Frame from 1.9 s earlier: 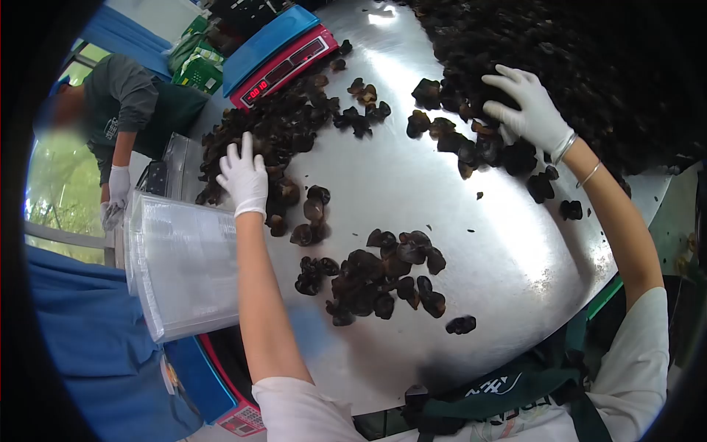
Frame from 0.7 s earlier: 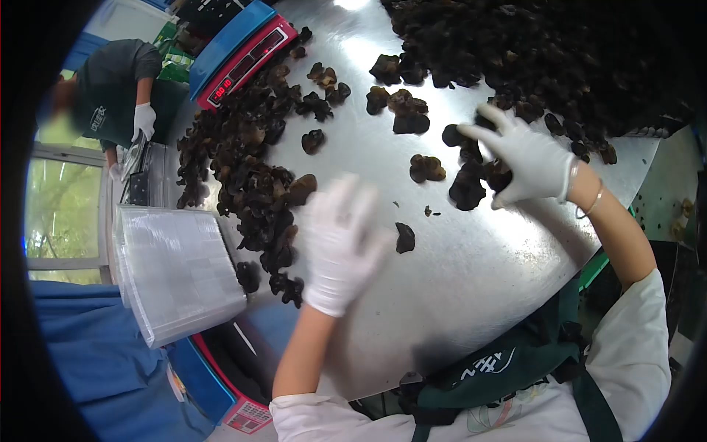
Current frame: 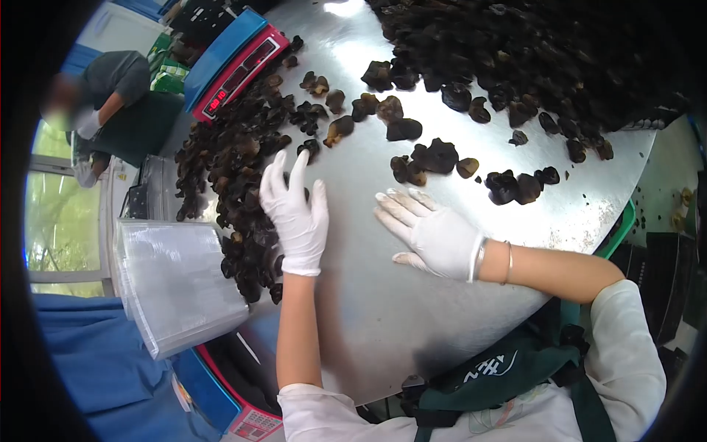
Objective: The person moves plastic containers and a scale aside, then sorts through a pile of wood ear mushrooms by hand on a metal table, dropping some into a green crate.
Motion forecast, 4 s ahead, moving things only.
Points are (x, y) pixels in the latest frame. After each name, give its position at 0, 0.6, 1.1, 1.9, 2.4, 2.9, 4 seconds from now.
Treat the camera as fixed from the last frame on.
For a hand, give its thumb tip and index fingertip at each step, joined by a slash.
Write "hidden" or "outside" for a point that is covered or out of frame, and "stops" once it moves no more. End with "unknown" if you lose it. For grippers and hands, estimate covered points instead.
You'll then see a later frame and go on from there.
left hand: (316, 185)/(304, 154) (428, 165)/(418, 156) (484, 211)/(491, 177) (425, 271)/(436, 252) (350, 169)/(349, 163) (330, 138)/(324, 122) (286, 140)/(269, 130)
right hand: (399, 249)/(383, 208) (625, 243)/(631, 217) (629, 221)/(642, 196) (481, 177)/(470, 168) (542, 200)/(536, 173) (549, 214)/(557, 172) (569, 200)/(560, 184)

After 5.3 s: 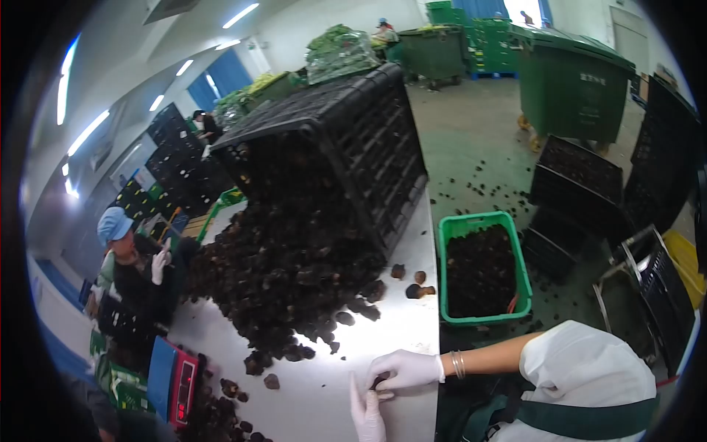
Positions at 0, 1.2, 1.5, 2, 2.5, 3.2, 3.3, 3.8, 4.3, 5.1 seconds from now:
rounded dark brown wood ear mushroom: (271, 381) (271, 381) (271, 381) (276, 379) (295, 414) (295, 414) hidden hidden hidden hidden
left hand: (370, 390)/(361, 372) (239, 380)/(231, 375) (246, 406)/(243, 397) (266, 379)/(242, 368) (257, 406)/(244, 399) (253, 427)/(238, 418) (294, 411)/(278, 400) (273, 413)/(261, 407) (356, 355)/(336, 339) (261, 367)/(254, 359)
right hand: (379, 388)/(368, 386) (398, 357)/(388, 355) (398, 357)/(389, 355) (398, 353)/(388, 352) (402, 353)/(396, 352) (403, 351)/(396, 351) (405, 351)/(398, 350) (400, 354)/(396, 353) (402, 354)/(397, 353) (371, 359)/(359, 354)

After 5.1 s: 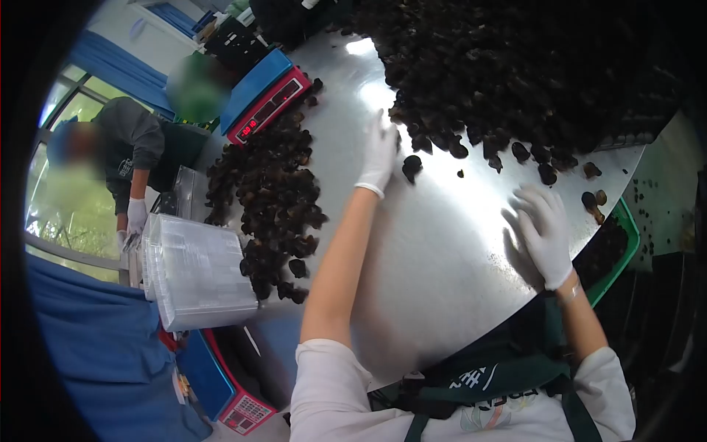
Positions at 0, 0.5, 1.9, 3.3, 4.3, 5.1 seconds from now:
left hand: (393, 124)/(389, 112) (391, 182)/(383, 150) (421, 306)/(395, 268) (429, 314)/(399, 269) (374, 220)/(374, 207) (348, 160)/(344, 147)
right hand: (520, 217)/(517, 201) (466, 174)/(455, 156) (461, 277)/(454, 242) (434, 248)/(414, 236) (420, 192)/(408, 170) (549, 212)/(558, 172)

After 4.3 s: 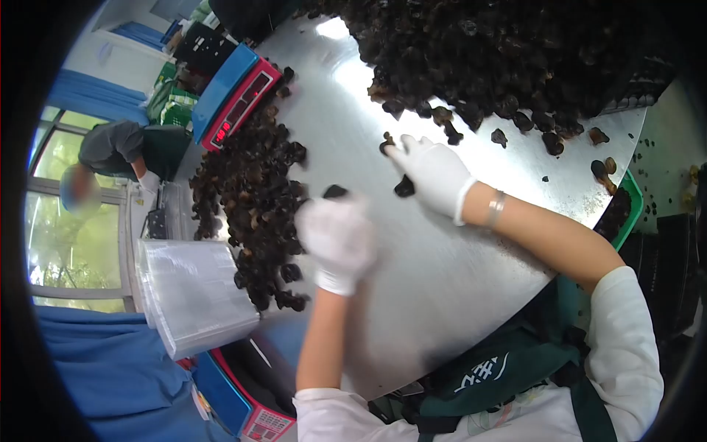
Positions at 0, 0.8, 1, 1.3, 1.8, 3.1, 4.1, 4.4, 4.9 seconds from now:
ruffled brown wood ear clump: hidden hidden hidden hidden (427, 180) (422, 200) stops
small dark wood ear mushroom: hidden hidden hidden hidden (434, 219) (430, 256) stops
left hand: (365, 217)/(362, 203) (330, 150)/(323, 136) (358, 87)/(350, 77) (448, 98)/(448, 91) (427, 225)/(425, 190) (403, 248)/(388, 205) (430, 253)/(405, 202) (435, 259)/(410, 201) (431, 259)/(413, 204)
right hand: (413, 177)/(397, 153) (558, 185)/(564, 141) (600, 167)/(603, 140) (560, 128)/(556, 111) (536, 155)/(536, 129) (626, 211)/(633, 193) (546, 205)/(546, 197) stops

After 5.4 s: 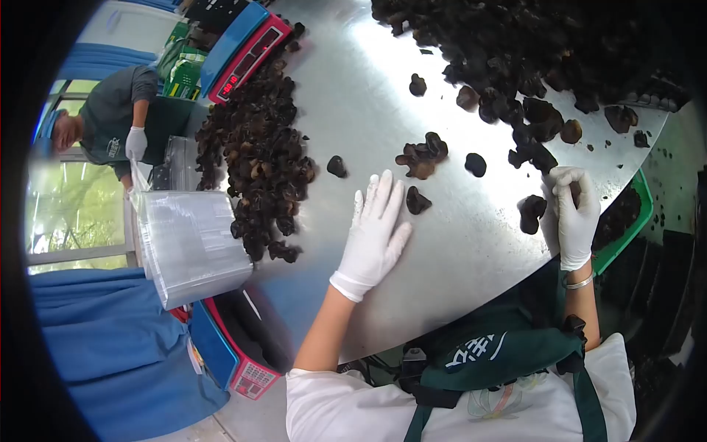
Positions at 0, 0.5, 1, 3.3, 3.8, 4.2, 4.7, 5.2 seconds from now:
large black wood ear mushroom: hidden hidden hidden (491, 190) (491, 190) (446, 185) (432, 246) (661, 194)
small dark wood ear mushroom: (418, 200) (418, 200) (446, 218) hidden hidden hidden hidden hidden
left hand: (399, 221)/(395, 178) (425, 271)/(429, 235) (470, 323)/(489, 312) (444, 214)/(451, 200) (394, 232)/(391, 191) (389, 250)/(384, 220) (416, 265)/(408, 210) (368, 257)/(360, 227)
right hand: (558, 178)/(559, 184) (502, 215)/(496, 186) (471, 232)/(452, 230) (523, 159)/(518, 141) (573, 168)/(560, 158) (457, 199)/(454, 161) (433, 252)/(403, 214) (658, 201)/(678, 180)

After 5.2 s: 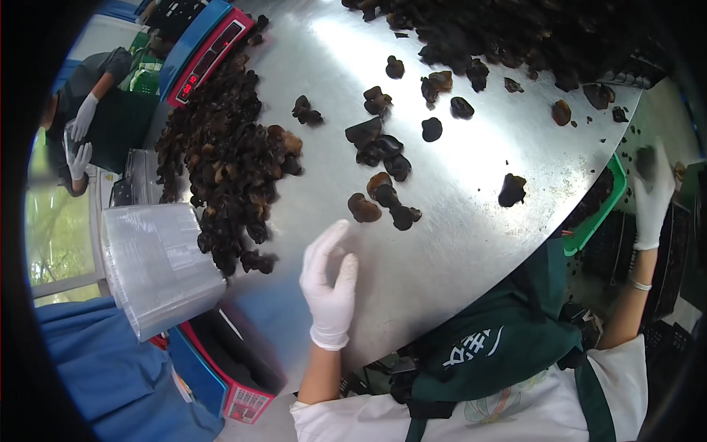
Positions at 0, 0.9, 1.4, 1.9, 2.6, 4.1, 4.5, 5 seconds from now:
left hand: (358, 256)/(345, 224) (368, 235)/(346, 193) (363, 237)/(354, 217) (335, 208)/(329, 203) (500, 263)/(496, 220) (268, 136)/(261, 114) (406, 110)/(393, 75) (379, 151)/(366, 116)
right hand: (644, 170)/(662, 149) (456, 126)/(445, 84) (477, 144)/(457, 127) (427, 200)/(407, 190) (588, 193)/(557, 188) (437, 54)/(432, 33) (442, 149)/(428, 99) (425, 159)/(416, 122)

